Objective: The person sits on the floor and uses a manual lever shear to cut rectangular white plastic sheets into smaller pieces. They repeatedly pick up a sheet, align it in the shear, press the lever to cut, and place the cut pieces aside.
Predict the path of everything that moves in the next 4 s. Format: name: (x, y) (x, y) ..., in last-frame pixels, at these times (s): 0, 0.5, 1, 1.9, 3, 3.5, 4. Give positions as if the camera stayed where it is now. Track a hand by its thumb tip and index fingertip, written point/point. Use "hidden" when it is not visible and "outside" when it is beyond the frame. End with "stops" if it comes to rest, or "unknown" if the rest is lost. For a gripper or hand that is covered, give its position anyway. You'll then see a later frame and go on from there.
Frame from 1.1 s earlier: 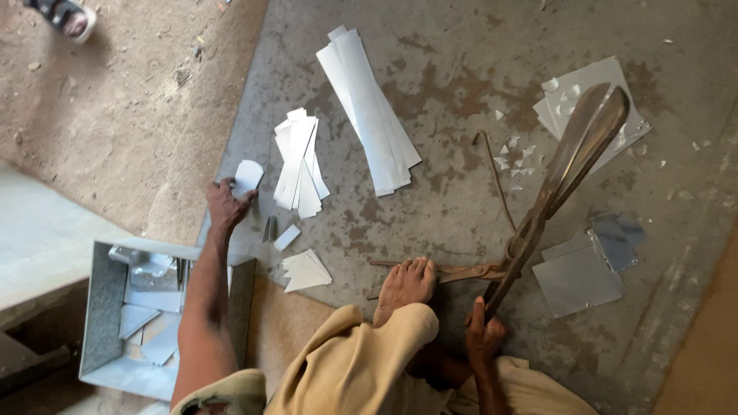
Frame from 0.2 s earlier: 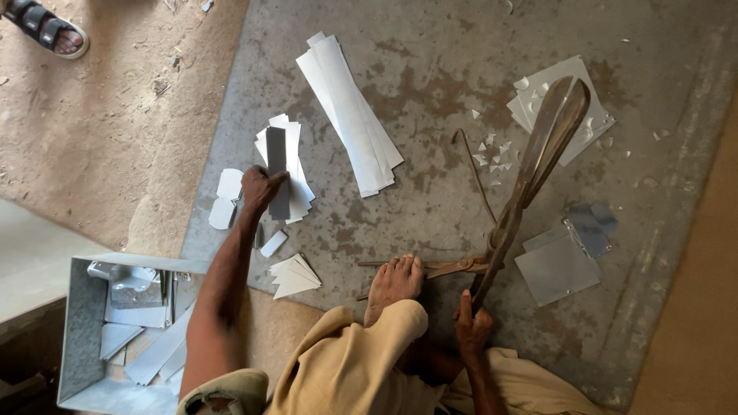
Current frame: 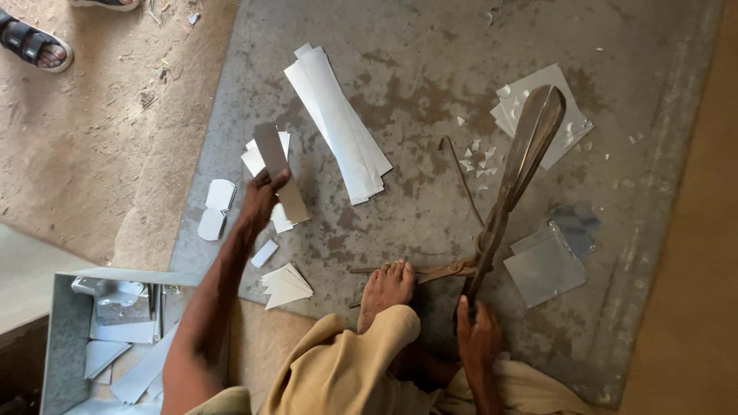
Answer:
white rectangular strip: (280, 173) (429, 215) (419, 235) (428, 255) (453, 164) stops
left hand: (292, 169)/(292, 165) (431, 212)/(433, 194) (430, 189)/(431, 182) (464, 263)/(459, 262) (492, 148)/(489, 136) (503, 153)/(500, 158) (503, 159)/(499, 162)
right hand: (465, 297)/(469, 301) (425, 264)/(447, 243) (408, 300)/(414, 268) (484, 279)/(494, 242) (453, 315)/(461, 311) (461, 322)/(459, 319) (460, 317)/(466, 302)

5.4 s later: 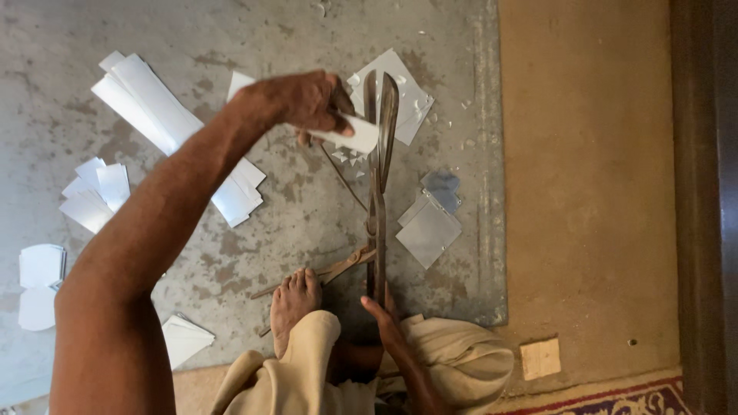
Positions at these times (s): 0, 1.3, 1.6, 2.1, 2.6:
white rectangular strip: (303, 113) (201, 245) stops
white rectangular strip: (92, 216) (92, 216) (98, 235) (102, 230) (260, 221)
left hand: (348, 136)/(350, 121) (189, 215)/(159, 207) (119, 201)/(72, 224) (105, 198)/(100, 208) (272, 193)/(278, 192)
right hand: (365, 295)/(373, 274) (357, 275)/(354, 289) (356, 275)/(353, 289) (355, 273)/(354, 286) (335, 268)/(350, 242)

